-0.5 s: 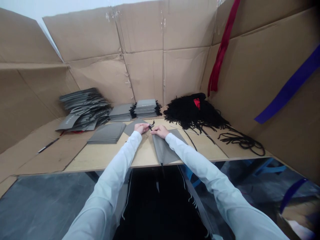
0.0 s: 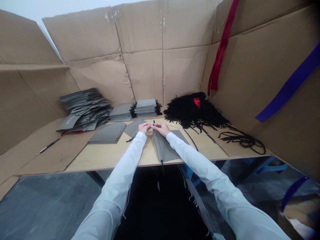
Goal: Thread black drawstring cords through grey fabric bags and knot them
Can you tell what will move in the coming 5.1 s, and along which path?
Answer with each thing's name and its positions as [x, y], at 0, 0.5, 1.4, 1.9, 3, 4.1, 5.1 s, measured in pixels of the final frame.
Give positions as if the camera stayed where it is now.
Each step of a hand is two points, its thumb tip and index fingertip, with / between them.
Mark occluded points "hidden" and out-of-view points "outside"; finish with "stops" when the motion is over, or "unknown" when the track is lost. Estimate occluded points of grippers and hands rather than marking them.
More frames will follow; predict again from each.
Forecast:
black drawstring cord: [153, 125] [153, 125] [155, 128] [159, 125] [158, 123] [161, 125] [160, 126]
left hand: [153, 124]/[153, 124] [154, 124]/[153, 124] [160, 128]/[160, 129] stops
right hand: [152, 127]/[152, 128] [152, 127]/[152, 130] [155, 126]/[154, 127] [159, 122]/[158, 124] [158, 121]/[158, 124] [159, 130]/[158, 123] [162, 129]/[160, 124]

